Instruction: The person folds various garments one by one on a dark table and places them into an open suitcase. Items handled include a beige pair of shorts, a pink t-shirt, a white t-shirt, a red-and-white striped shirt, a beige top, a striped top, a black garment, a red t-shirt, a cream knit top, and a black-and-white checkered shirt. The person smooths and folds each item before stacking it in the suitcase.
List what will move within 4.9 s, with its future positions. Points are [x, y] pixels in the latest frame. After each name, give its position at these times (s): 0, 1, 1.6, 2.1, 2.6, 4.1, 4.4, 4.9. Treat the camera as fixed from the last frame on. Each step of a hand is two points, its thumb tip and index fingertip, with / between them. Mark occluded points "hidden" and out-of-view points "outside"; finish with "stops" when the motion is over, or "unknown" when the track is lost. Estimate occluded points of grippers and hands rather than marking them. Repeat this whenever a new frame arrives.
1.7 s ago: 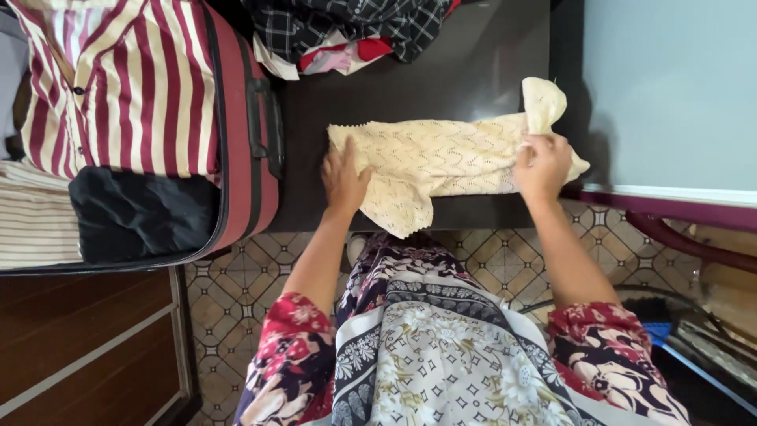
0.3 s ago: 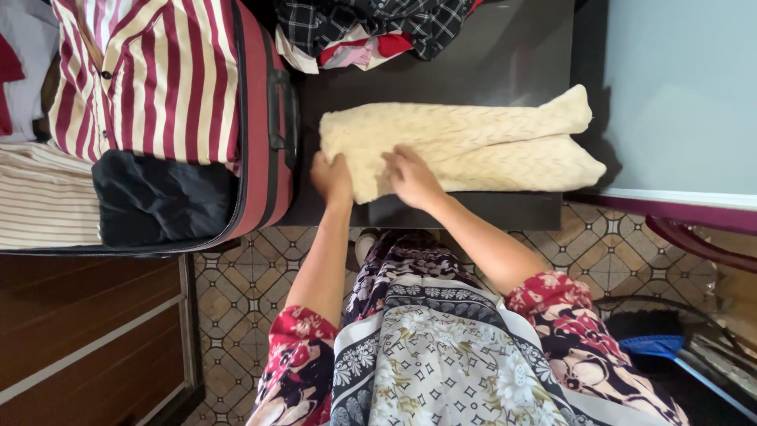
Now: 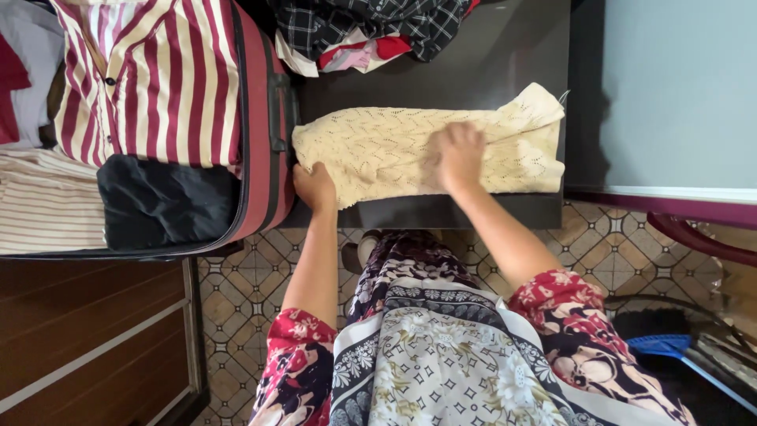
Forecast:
cream knit top: [426, 151] [495, 139] [462, 146] [242, 52] [158, 59] [189, 79] stops
black-and-white checkered shirt: [373, 24] [373, 24] [373, 24] [373, 24] [373, 24] outside outside [471, 44]
left hand: [315, 163]/[309, 160] [465, 123]/[459, 101] [427, 154]/[421, 144] [96, 102]/[116, 82] [69, 54]/outside [311, 35]/outside [362, 35]/[353, 14] [420, 102]/[409, 65]
right hand: [445, 149]/[439, 137] [551, 151]/[590, 146] [487, 153]/[499, 131] [225, 48]/outside [90, 35]/outside outside outside [472, 136]/[490, 108]

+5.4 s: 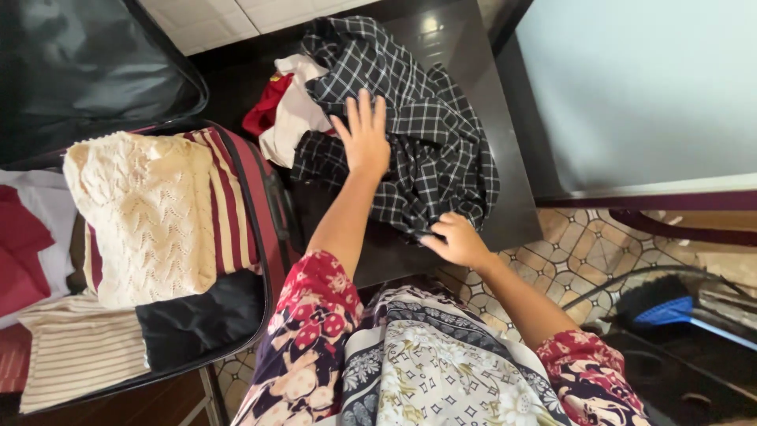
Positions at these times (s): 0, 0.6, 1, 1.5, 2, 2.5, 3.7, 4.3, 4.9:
black-and-white checkered shirt: [408, 130] [411, 113] [385, 113] [415, 104] [417, 129] [412, 116] [382, 126] [413, 166] [386, 125]
left hand: [384, 144]/[378, 104] [422, 155]/[422, 148] [328, 82]/[337, 77] [304, 67]/[316, 68] [370, 163]/[363, 149] [356, 176]/[357, 176] [340, 125]/[343, 126] [360, 154]/[358, 158] [305, 75]/[314, 73]
right hand: [427, 241]/[435, 233] [444, 166]/[455, 144] [448, 171]/[457, 156] [527, 102]/[526, 106] [498, 159]/[502, 150] [398, 182]/[405, 159] [421, 157]/[411, 151] [442, 147]/[454, 132] [434, 175]/[443, 152]

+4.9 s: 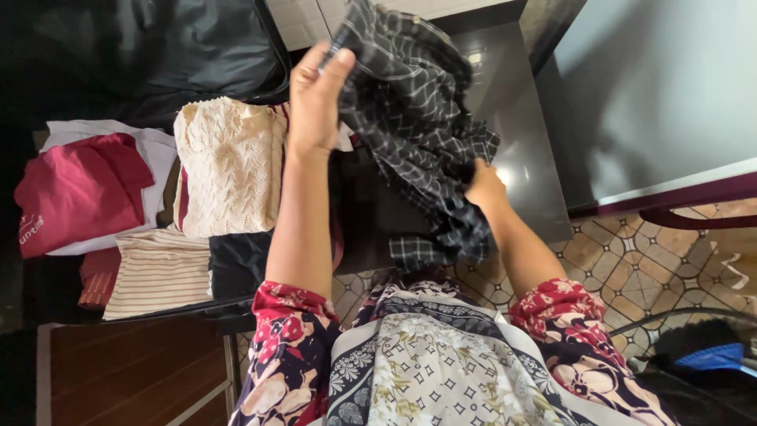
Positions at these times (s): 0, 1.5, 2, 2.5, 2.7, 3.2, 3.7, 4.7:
black-and-white checkered shirt: [420, 130] [414, 152] [518, 123] [475, 136] [474, 177] [431, 145] [453, 162] [469, 154]
left hand: [354, 59]/[362, 59] [321, 68]/[320, 58] unknown
right hand: [462, 182]/[472, 160] [433, 203]/[438, 200] [622, 72]/[625, 69] [561, 106]/[560, 99] [493, 136]/[496, 132] [502, 197]/[503, 187] [616, 156]/[616, 146] [580, 138]/[586, 137]

